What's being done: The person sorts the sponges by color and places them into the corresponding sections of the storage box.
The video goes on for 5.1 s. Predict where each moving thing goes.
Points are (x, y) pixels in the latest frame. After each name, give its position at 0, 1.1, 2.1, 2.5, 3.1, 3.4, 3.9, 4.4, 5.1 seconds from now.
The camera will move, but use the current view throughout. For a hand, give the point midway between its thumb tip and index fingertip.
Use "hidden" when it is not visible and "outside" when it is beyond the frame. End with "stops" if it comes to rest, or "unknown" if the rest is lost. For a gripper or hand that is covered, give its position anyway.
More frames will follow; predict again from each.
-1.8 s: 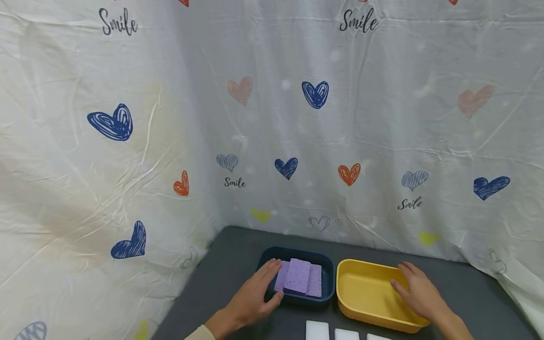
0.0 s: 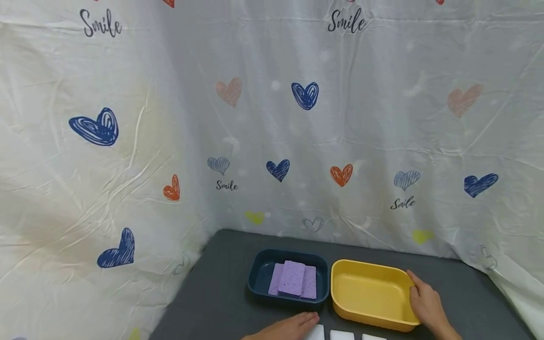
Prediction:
white sponge: (316, 333) (312, 332) (314, 327) (320, 324) (333, 303) (343, 295) (353, 289) (365, 289) (377, 287)
left hand: (300, 331) (294, 331) (299, 327) (305, 322) (319, 297) (328, 289) (337, 283) (348, 283) (359, 280)

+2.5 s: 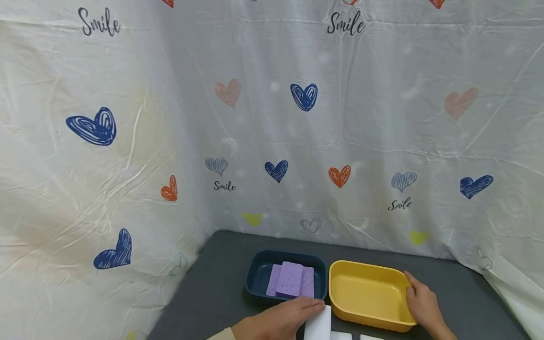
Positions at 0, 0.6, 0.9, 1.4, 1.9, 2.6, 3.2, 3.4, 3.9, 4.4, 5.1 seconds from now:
white sponge: (319, 325) (331, 304) (341, 296) (351, 290) (363, 290) (375, 288) (383, 295) (384, 295) (392, 300) stops
left hand: (303, 323) (317, 298) (326, 290) (335, 284) (346, 284) (356, 281) (365, 287) (367, 289) (373, 294) (373, 298) (368, 291)

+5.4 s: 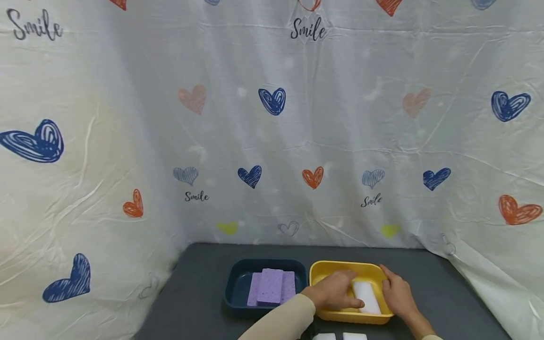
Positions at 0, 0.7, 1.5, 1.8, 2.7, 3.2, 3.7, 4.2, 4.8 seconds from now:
left hand: (343, 285) (343, 286) (351, 312) (354, 325) outside outside outside outside outside

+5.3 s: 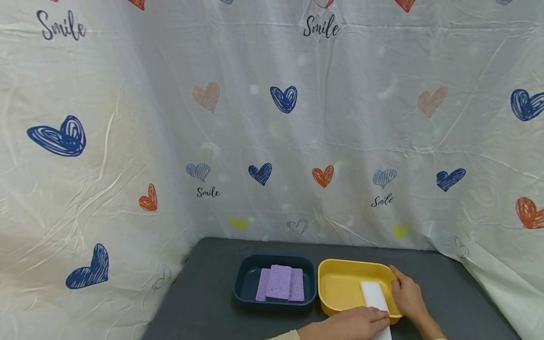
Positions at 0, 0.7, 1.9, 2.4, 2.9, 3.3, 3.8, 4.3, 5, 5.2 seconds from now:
white sponge: (382, 332) (357, 300) (351, 294) stops
left hand: (365, 327) (342, 293) (337, 287) (337, 291) (338, 286) (338, 283) (337, 290) (335, 308) (325, 325) (325, 328)

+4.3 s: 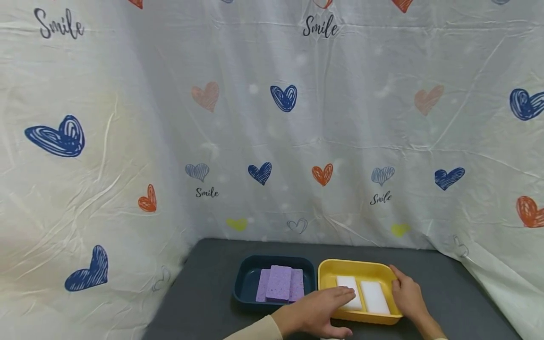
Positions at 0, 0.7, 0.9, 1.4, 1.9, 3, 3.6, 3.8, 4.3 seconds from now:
white sponge: (332, 338) (332, 338) (332, 338) hidden hidden (357, 301) (363, 278) (365, 281) hidden
left hand: (335, 307) (326, 325) (326, 328) outside outside (343, 294) (349, 272) (350, 274) unknown

